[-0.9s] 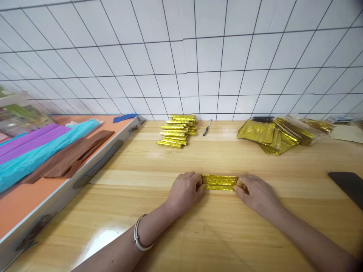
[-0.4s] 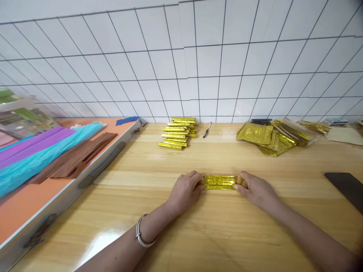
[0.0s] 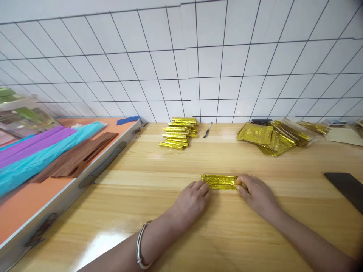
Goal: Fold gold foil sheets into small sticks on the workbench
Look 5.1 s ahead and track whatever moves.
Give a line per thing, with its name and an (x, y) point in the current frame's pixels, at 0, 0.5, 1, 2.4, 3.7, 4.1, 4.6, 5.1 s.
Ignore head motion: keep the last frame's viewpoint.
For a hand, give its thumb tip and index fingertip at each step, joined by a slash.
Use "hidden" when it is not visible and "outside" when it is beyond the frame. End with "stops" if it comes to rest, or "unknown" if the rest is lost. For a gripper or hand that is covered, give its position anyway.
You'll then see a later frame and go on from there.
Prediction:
folded gold foil sheet: (219, 181) (219, 180) (219, 182) (234, 201) (227, 200) stops
left hand: (208, 198)/(210, 196) (213, 207)/(213, 202) (211, 215)/(213, 193) (234, 190)/(238, 189) (209, 212)/(213, 205) (209, 205)/(210, 207) (208, 203)/(208, 209) (208, 200)/(205, 205)
right hand: (240, 186)/(239, 187) (224, 207)/(216, 191) (239, 209)/(230, 194) (250, 187)/(240, 183) (251, 206)/(244, 201) (250, 201)/(249, 204) (248, 198)/(251, 203) (248, 198)/(251, 202)

